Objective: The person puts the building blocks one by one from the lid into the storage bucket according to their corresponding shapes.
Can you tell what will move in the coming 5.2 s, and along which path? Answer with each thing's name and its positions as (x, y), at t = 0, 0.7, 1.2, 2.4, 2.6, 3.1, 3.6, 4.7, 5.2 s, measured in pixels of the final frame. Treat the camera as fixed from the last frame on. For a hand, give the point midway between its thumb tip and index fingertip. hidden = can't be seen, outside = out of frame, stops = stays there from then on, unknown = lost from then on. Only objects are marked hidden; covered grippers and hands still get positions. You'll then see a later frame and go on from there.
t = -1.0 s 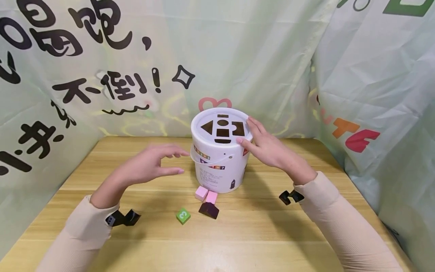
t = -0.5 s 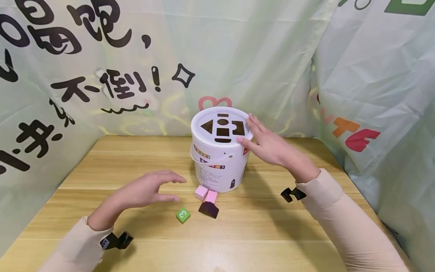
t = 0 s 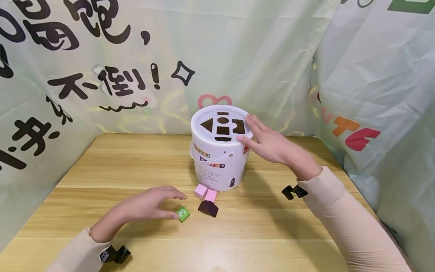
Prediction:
green square block with number 3: (183, 214) (183, 214) (182, 217) (180, 206) (179, 196) (182, 158) (198, 131) (219, 103) (224, 109)
left hand: (185, 209) (185, 220) (186, 221) (184, 209) (182, 199) (185, 161) (201, 132) (222, 101) (229, 108)

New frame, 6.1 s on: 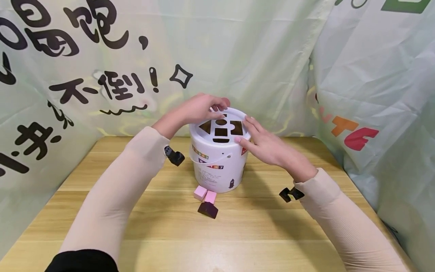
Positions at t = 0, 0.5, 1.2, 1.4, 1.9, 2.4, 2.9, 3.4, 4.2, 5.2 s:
dark purple triangular block: (208, 210) (208, 210) (208, 210) (208, 210) (208, 210) (208, 210) (206, 214) (208, 206) (207, 193) (204, 159)
left hand: (229, 114) (226, 135) (220, 186) (219, 198) (219, 215) (217, 214) (211, 217) (211, 209) (211, 196) (202, 164)

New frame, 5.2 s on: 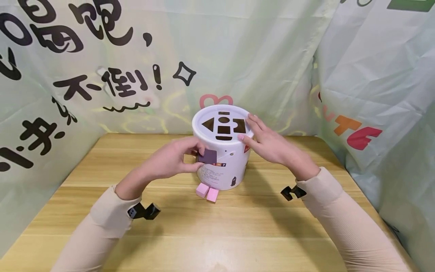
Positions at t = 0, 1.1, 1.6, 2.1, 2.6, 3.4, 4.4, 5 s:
dark purple triangular block: (207, 156) (208, 110) (209, 111) (211, 115) (210, 120) (208, 124) hidden hidden
left hand: (206, 162) (215, 107) (217, 111) (219, 117) (216, 123) (213, 127) (202, 137) (195, 169)

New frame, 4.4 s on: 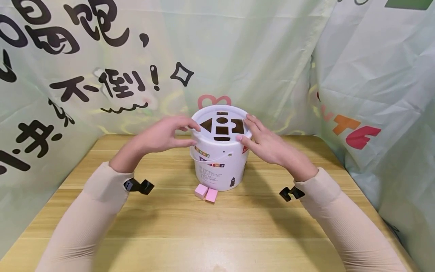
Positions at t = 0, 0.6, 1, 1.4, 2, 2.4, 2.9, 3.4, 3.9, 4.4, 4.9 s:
light pink cube: (201, 191) (201, 191) (201, 191) (201, 191) (198, 194) (195, 183) (195, 164) (204, 136) (216, 123) (222, 128) hidden
left hand: (200, 138) (193, 170) (200, 184) (204, 192) (203, 196) (201, 186) (200, 167) (208, 138) (220, 125) (226, 129) (224, 129)

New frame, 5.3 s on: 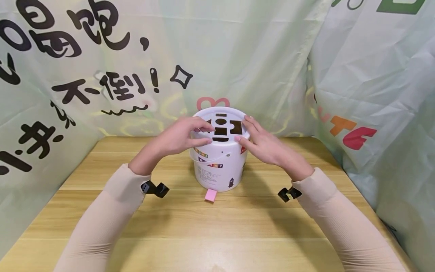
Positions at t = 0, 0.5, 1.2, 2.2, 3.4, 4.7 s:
pink rectangular block: (211, 196) (211, 196) (211, 196) (210, 197) (205, 180) (221, 132)
left hand: (215, 137) (208, 157) (212, 190) (216, 201) (214, 182) (225, 131)

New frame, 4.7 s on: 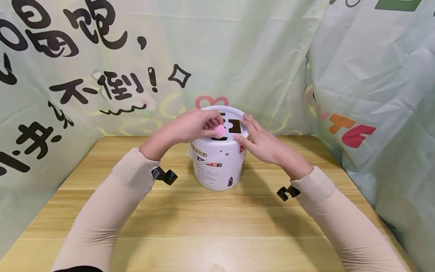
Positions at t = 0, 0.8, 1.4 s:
left hand: (224, 130) (225, 135) (212, 141)

